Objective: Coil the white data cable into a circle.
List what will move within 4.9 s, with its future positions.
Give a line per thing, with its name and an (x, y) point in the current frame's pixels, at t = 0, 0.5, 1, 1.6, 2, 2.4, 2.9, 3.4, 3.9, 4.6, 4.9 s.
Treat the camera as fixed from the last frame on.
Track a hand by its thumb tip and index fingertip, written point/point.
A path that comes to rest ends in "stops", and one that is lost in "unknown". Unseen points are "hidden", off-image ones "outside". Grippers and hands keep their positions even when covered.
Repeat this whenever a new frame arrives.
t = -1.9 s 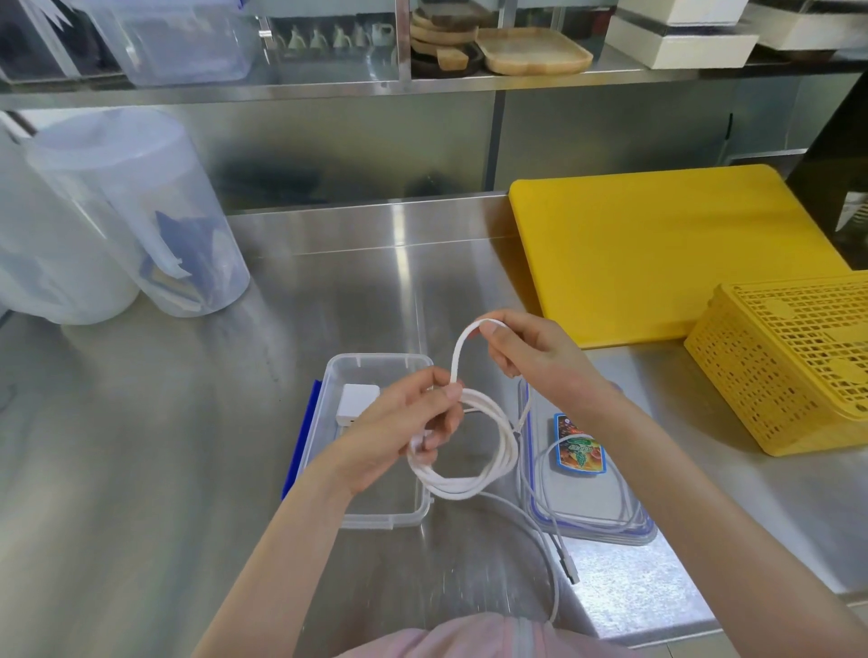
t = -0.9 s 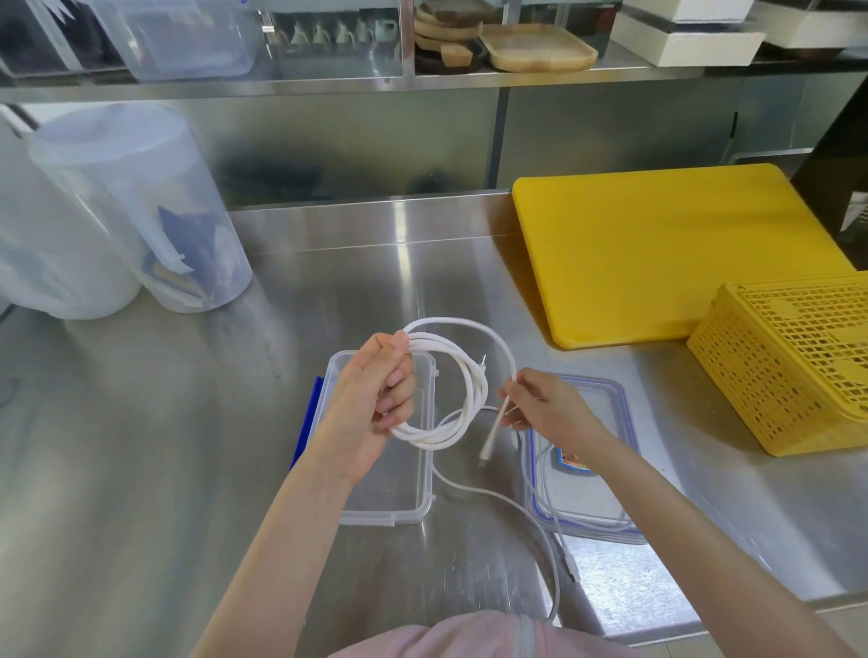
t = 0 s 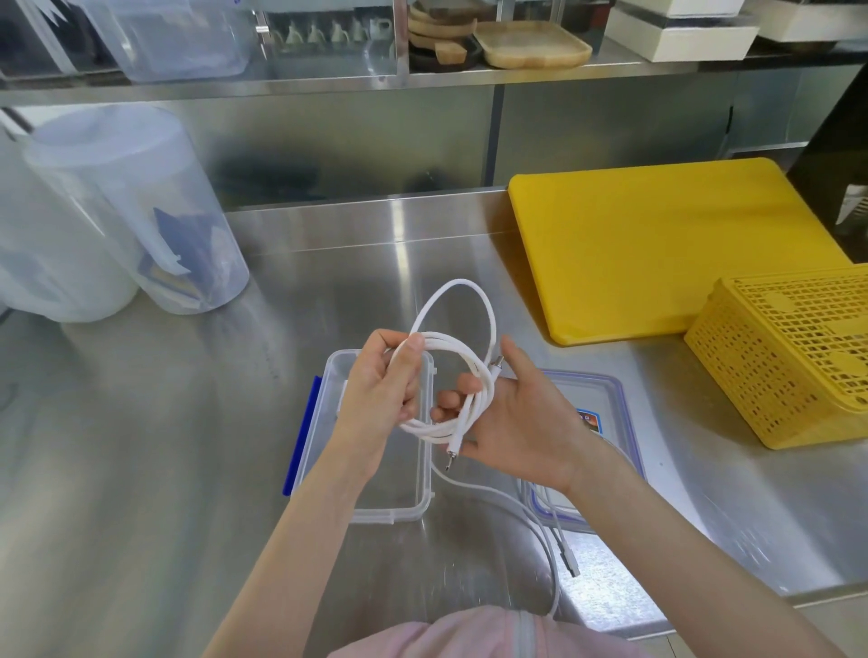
white data cable: (448, 383) (440, 380) (412, 368) (473, 414) (472, 393) (467, 397) (469, 392) (458, 410) (449, 401) (406, 392) (410, 379)
left hand: (414, 336)/(417, 354) (412, 344)/(419, 352) (379, 345)/(392, 351) (454, 374)/(503, 399) (426, 382)/(466, 383) (427, 364)/(435, 361) (427, 369)/(430, 387) (434, 374)/(454, 391) (418, 378)/(444, 386) (376, 358)/(385, 369) (377, 352)/(383, 370)
right hand: (481, 336)/(471, 387) (470, 379)/(455, 391) (581, 304)/(555, 304) (515, 268)/(488, 282) (492, 327)/(464, 328) (470, 349)/(440, 369) (469, 375)/(458, 361) (465, 396)/(463, 386) (481, 386)/(481, 401) (496, 362)/(492, 366) (452, 402)/(450, 399)

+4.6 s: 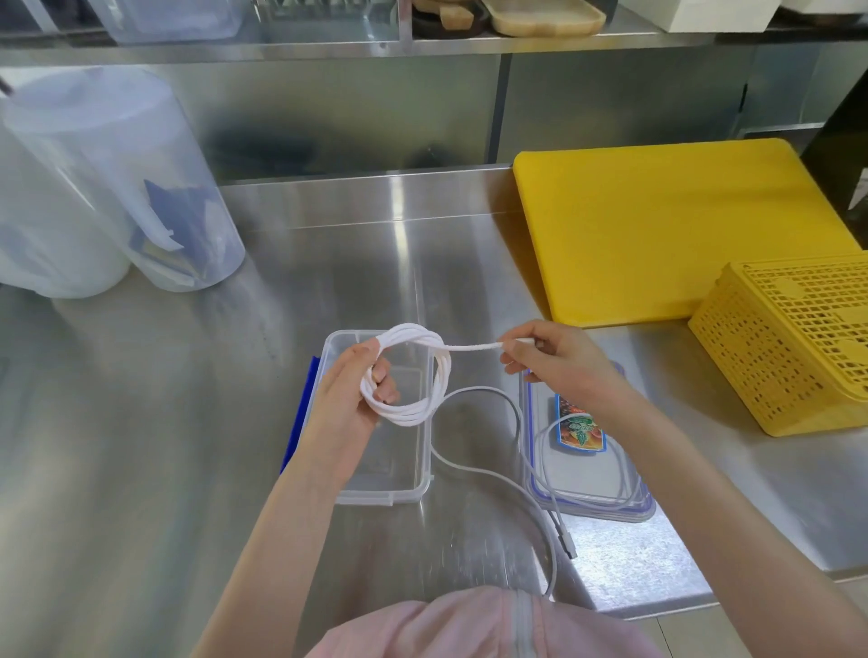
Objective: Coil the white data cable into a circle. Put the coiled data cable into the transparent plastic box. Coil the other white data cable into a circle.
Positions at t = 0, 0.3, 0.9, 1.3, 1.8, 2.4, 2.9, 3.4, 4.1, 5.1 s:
white data cable: (407, 374) (408, 359) (381, 387) (349, 423) (362, 454) (379, 458) (411, 472) stops
thinner white data cable: (523, 465) (523, 465) (523, 465) (523, 465) (523, 465) (523, 465) (523, 465) (516, 463) (500, 333) (424, 356)
left hand: (376, 339)/(385, 350) (376, 333)/(383, 352) (359, 367)/(377, 374) (337, 418)/(350, 407) (336, 445)/(337, 439) (364, 428)/(361, 417) (464, 421)/(471, 399) (481, 453)/(485, 456) (445, 359)/(464, 360) (384, 304)/(428, 294)
right hand: (499, 345)/(495, 349) (453, 385)/(451, 383) (410, 405)/(411, 386) (397, 433)/(389, 404) (397, 457)/(394, 424) (402, 422)/(388, 396) (513, 438)/(502, 427) (501, 468)/(503, 467) (545, 341)/(529, 357) (453, 372)/(446, 357)

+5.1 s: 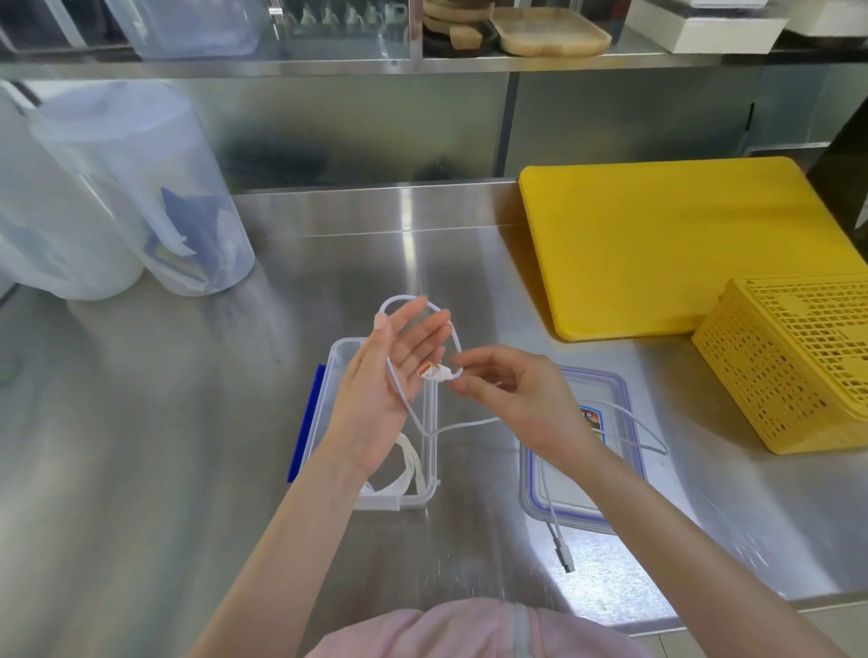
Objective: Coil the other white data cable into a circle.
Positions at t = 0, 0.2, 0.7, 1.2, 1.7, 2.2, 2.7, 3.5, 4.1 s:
thinner white data cable: (420, 361) (421, 376) (418, 377) (445, 367) (416, 343) (398, 354) (399, 364) (457, 363) (396, 352)
left hand: (386, 311)/(429, 302) (394, 311)/(458, 329) (413, 322)/(440, 346) (437, 346)/(475, 331) (377, 304)/(401, 321) (352, 291)/(375, 311) (354, 305)/(380, 330) (427, 346)/(457, 369) (347, 320)/(359, 339)
right hand: (452, 379)/(445, 364) (418, 402)/(425, 406) (402, 406)/(411, 405) (442, 354)/(425, 356) (437, 381)/(437, 346) (435, 406)/(445, 441) (515, 341)/(506, 361) (416, 387)/(429, 435) (456, 415)/(474, 463)

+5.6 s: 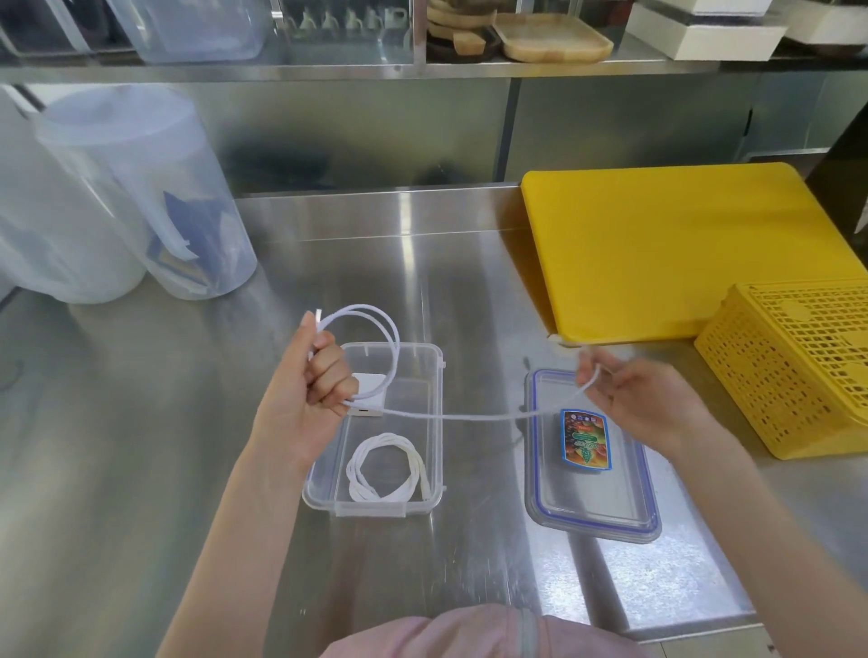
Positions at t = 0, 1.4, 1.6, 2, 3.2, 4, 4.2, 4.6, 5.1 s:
thinner white data cable: (369, 366) (395, 373) (384, 374) (391, 406) (443, 412) (384, 398) (393, 403) (428, 423) (446, 426)
left hand: (312, 314)/(315, 354) (353, 335)/(342, 377) (338, 347)/(325, 387) (376, 380)/(355, 407) (435, 358)/(456, 365) (345, 369)/(349, 384) (351, 375)/(359, 390) (415, 369)/(424, 409) (436, 350)/(440, 389)
right hand: (602, 371)/(589, 354) (564, 331)/(518, 338) (669, 315)/(634, 308) (647, 292)/(618, 302) (449, 398)/(468, 410) (625, 316)/(605, 322) (659, 304)/(635, 303) (516, 346)/(508, 373) (443, 412)/(464, 419)

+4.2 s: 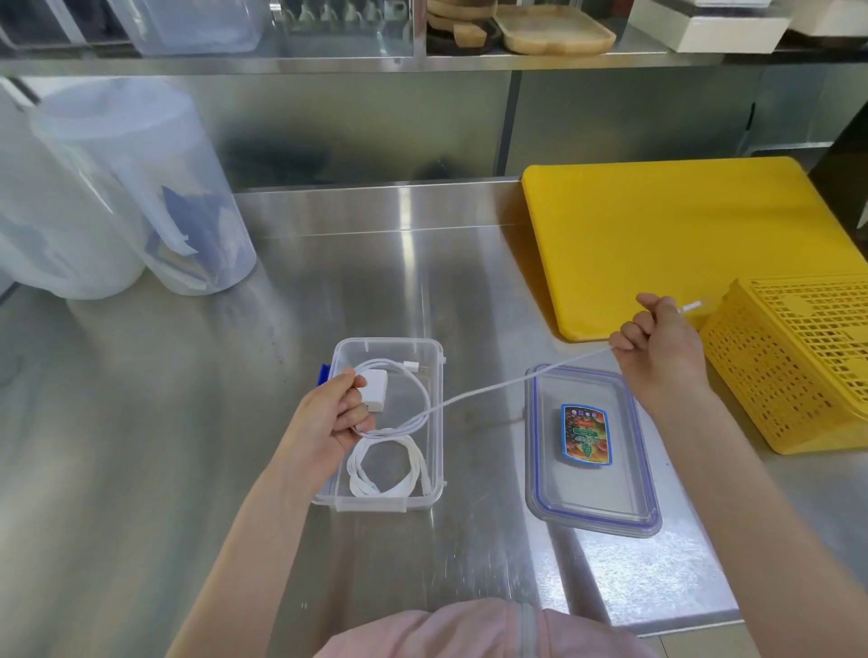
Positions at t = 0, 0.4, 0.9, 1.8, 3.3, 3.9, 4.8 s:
thinner white data cable: (393, 399) (429, 419) (447, 421) (459, 392) (461, 399) (471, 435) (491, 405)
left hand: (351, 370)/(360, 385) (415, 364)/(425, 404) (437, 345)/(440, 384) (420, 361)/(442, 375) (443, 340)/(433, 382) (464, 383)/(477, 414) (455, 396)/(457, 400)
right hand: (661, 298)/(636, 298) (517, 341)/(509, 368) (444, 407)/(465, 414) (623, 286)/(592, 294) (465, 358)/(484, 394) (511, 305)/(496, 340) (511, 348)/(523, 363)

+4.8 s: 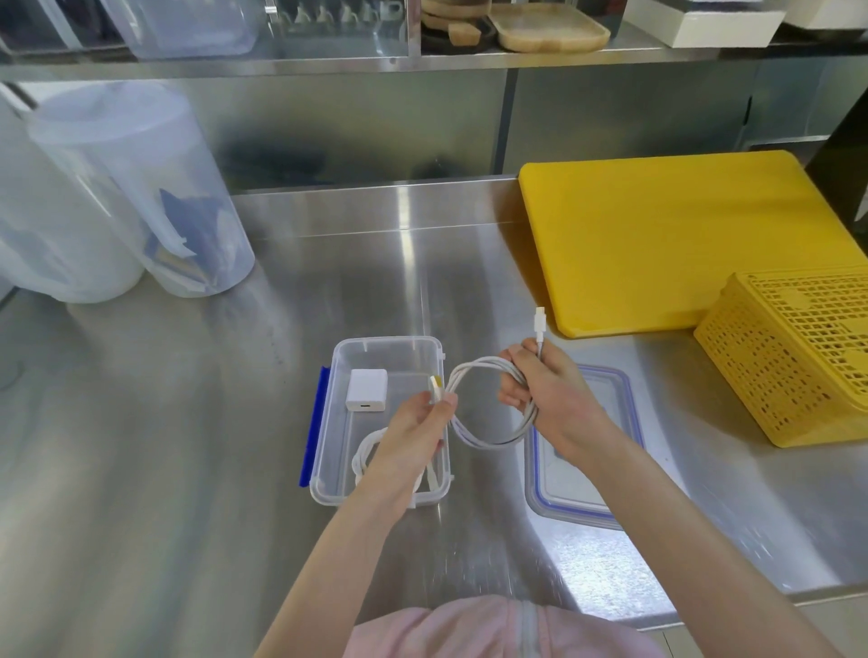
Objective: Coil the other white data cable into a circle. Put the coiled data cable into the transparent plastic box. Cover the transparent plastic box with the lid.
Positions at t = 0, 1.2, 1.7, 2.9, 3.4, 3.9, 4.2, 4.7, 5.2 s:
thinner white data cable: (490, 402) (462, 405) (431, 406) (393, 455) stops
clear plastic lid with blue rim and label: (586, 442) (586, 442) (586, 442) (586, 442) (586, 442) (593, 438) (592, 438) (562, 394) (415, 404)
left hand: (453, 393)/(456, 397) (433, 362)/(453, 379) (394, 376)/(404, 383) (382, 431)/(383, 426) (485, 407)/(478, 369) (550, 439)/(537, 414) (558, 443)/(551, 421) (501, 404)/(493, 369) (353, 413)/(351, 381)
right hand: (508, 345)/(520, 359) (489, 387)/(466, 384) (455, 395)/(447, 368) (420, 435)/(414, 426) (528, 420)/(517, 381) (628, 445)/(634, 405) (625, 444)/(625, 420) (593, 404)/(593, 372) (458, 420)/(460, 382)

